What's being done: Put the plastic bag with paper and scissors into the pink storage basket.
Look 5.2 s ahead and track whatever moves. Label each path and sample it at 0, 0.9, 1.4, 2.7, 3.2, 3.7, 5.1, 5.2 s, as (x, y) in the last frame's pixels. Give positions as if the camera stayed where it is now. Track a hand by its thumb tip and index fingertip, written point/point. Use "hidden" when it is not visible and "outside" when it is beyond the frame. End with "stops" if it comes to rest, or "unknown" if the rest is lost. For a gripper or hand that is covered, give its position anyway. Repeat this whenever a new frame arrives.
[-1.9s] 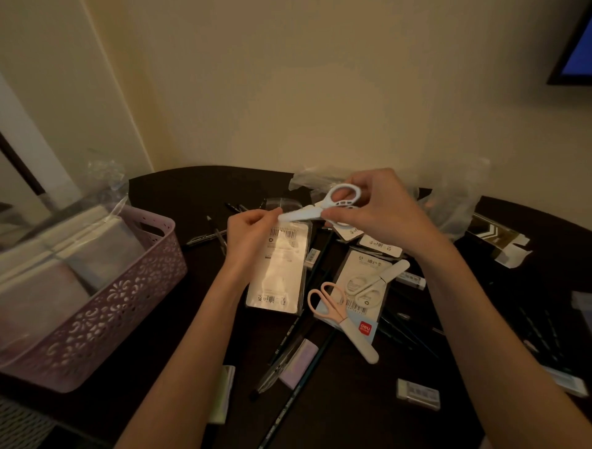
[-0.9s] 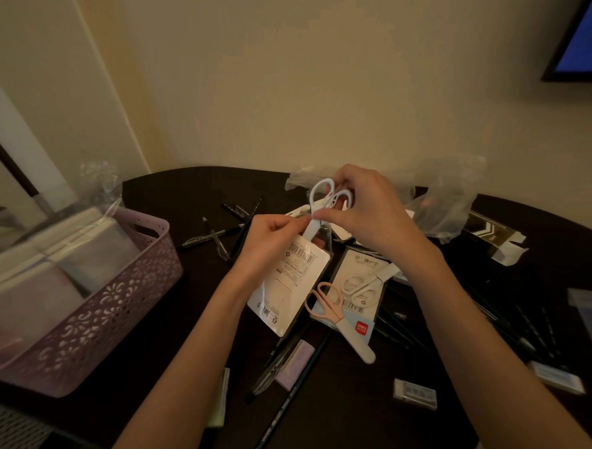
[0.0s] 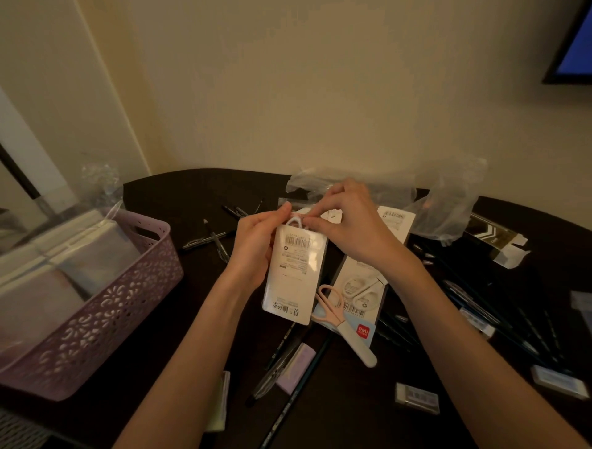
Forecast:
clear plastic bag with white barcode card: (295, 272) (295, 255) (300, 252) (240, 250) (101, 279) (81, 238) (66, 320) (64, 318)
left hand: (290, 208)/(304, 219) (286, 221)/(291, 207) (279, 215)/(283, 210) (213, 216)/(214, 214) outside/(149, 235) (93, 246)/(80, 234) (75, 302)/(117, 293) (68, 295)/(113, 286)
right hand: (303, 217)/(301, 214) (308, 207)/(312, 197) (321, 209)/(313, 204) (247, 215)/(249, 197) (116, 225)/(111, 205) (134, 204)/(87, 207) (166, 290)/(131, 254) (167, 292)/(132, 252)

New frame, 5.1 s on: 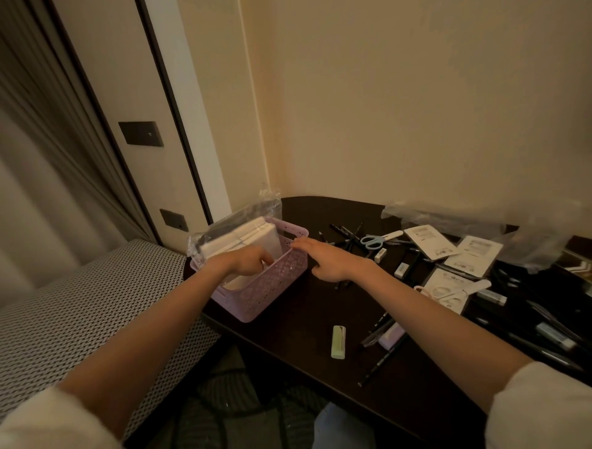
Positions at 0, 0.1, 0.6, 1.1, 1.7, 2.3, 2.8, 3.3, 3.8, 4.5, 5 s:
white scissors with blade cap: (463, 293) (463, 293) (463, 293) (454, 292) (492, 233) (494, 195) (483, 201) (495, 196) (498, 201) (494, 203) (475, 214)
plastic bag with card and blue header: (445, 292) (445, 292) (445, 292) (445, 292) (469, 284) (452, 233) (450, 228) (459, 226) (468, 230) (478, 230) (477, 225)
left hand: (257, 267)/(274, 268) (255, 262)/(273, 263) (342, 245)/(349, 230) (396, 278)/(402, 269) (455, 286)/(429, 280) (421, 232)/(420, 228) (421, 230)/(428, 224) (436, 237)/(445, 208) (451, 245)/(465, 220) (446, 242)/(465, 218) (454, 233)/(464, 216)
right hand: (312, 266)/(293, 242) (313, 268)/(293, 242) (427, 274)/(413, 268) (452, 299)/(435, 281) (472, 232)/(465, 231) (485, 193)/(483, 187) (469, 204)/(471, 199) (489, 196)/(488, 191) (493, 200)/(500, 190) (483, 206)/(492, 196) (458, 222)/(459, 218)

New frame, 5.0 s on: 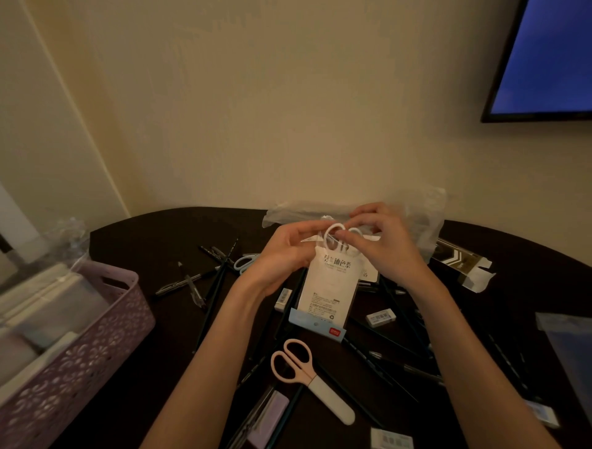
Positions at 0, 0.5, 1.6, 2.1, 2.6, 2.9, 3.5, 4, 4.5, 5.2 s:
white scissors with blade cap: (340, 238) hidden hidden hidden hidden hidden hidden hidden (21, 333) (37, 366)
plastic bag with card and blue header: (328, 288) (324, 275) (314, 276) (318, 277) (309, 290) (241, 331) outside outside outside (14, 386)
left hand: (330, 252)/(340, 225) (317, 239)/(322, 215) (302, 229)/(310, 219) (318, 224)/(310, 221) (299, 226)/(286, 211) (236, 249)/(225, 235) (1, 343)/(126, 294) (30, 338)/(21, 282) outside outside
right hand: (335, 233)/(336, 227) (344, 219)/(358, 203) (342, 236)/(334, 215) (334, 228)/(335, 224) (328, 233)/(332, 227) (271, 248)/(275, 243) (120, 244)/(129, 234) (67, 237)/(69, 259) (66, 304)/(80, 266) (72, 332)/(75, 299)

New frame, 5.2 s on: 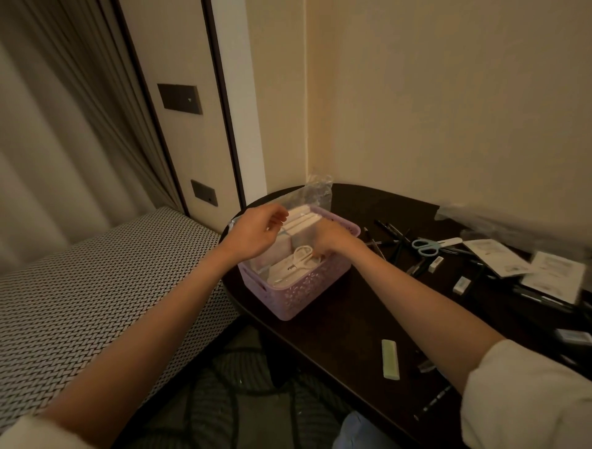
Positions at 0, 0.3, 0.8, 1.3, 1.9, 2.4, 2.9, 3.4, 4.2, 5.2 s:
plastic bag with card and blue header: (296, 269) (293, 271) (313, 261) stops
pink-handled scissors with white cap: (489, 352) (489, 352) (489, 352) (494, 353) (498, 334) (584, 252) (578, 241) outside (573, 245) (571, 245)
clear plastic bag with white printed card: (499, 257) (499, 257) (499, 257) (499, 257) (499, 257) (499, 256) (498, 254) (505, 244) (514, 255) (484, 223)
left hand: (275, 223)/(287, 215) (277, 224)/(288, 216) (328, 240)/(336, 227) (434, 291)/(445, 279) (451, 273)/(460, 264) (505, 275)/(491, 252) (503, 264)/(501, 254) (497, 213)/(498, 204) (511, 211)/(510, 215) (461, 204)/(454, 201)
right hand: (314, 252)/(311, 232) (312, 258)/(313, 236) (402, 236)/(401, 227) (497, 355)/(507, 340) (490, 343)/(491, 326) (580, 248)/(581, 255) (569, 237)/(572, 241) (575, 226)/(557, 234) (534, 229)/(543, 226) (525, 245)/(533, 240)

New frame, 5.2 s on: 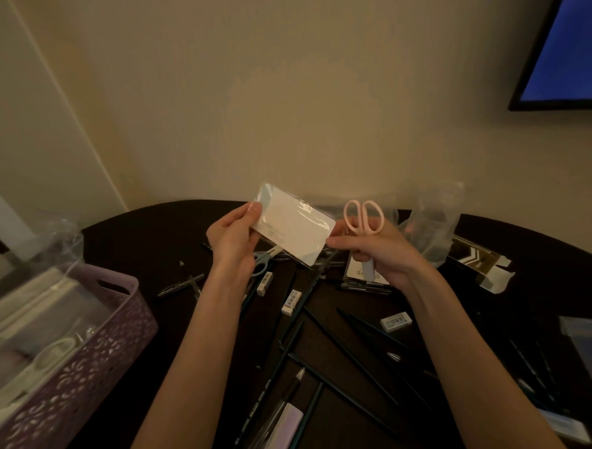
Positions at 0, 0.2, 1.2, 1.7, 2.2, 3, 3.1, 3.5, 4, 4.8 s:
pink-handled scissors with white cap: (364, 231) (365, 220) (335, 230) (362, 208) (323, 229) (301, 251) (300, 251) (290, 241) (286, 241) (285, 238)
clear plastic bag with white printed card: (292, 223) (294, 218) (260, 210) (262, 211) (265, 223) (279, 227) (276, 227) (272, 221) (281, 224) (282, 225)
left hand: (261, 209)/(257, 205) (278, 193)/(280, 207) (252, 194)/(287, 199) (253, 193)/(291, 199) (256, 203)/(288, 212) (276, 211)/(305, 219) (268, 208)/(297, 218) (265, 204)/(298, 211) (278, 208)/(311, 214) (278, 211)/(303, 220)
right hand: (326, 243)/(332, 236) (328, 227)/(332, 224) (305, 227)/(310, 246) (360, 191)/(352, 194) (309, 227)/(302, 220) (295, 258)/(285, 244) (299, 262)/(286, 245) (299, 248)/(293, 231) (294, 249)/(291, 234) (296, 249)/(295, 245)

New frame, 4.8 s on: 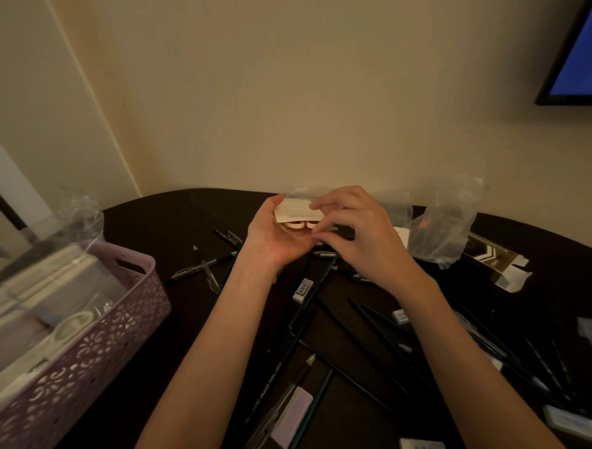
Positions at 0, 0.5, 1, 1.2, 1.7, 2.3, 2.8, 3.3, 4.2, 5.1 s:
pink-handled scissors with white cap: (301, 225) hidden hidden hidden hidden hidden (80, 307) (80, 329) hidden (59, 341)
clear plastic bag with white printed card: (299, 211) (302, 211) (311, 203) (317, 198) (276, 176) (51, 236) (15, 346) (36, 363) (20, 372) (20, 372)
left hand: (295, 199)/(319, 208) (302, 204)/(306, 200) (307, 197)/(309, 191) (312, 189)/(319, 187) (275, 222)/(274, 201) outside outside (3, 392)/(20, 363) (202, 288)/(203, 261) (289, 243)/(283, 238)
right hand: (312, 236)/(311, 231) (313, 227)/(317, 224) (326, 220)/(339, 219) (337, 217)/(335, 224) (300, 206)/(308, 211) (111, 234)/(107, 225) (75, 308)/(74, 300) (71, 326)/(63, 332) (306, 272)/(294, 257) (387, 268)/(384, 257)

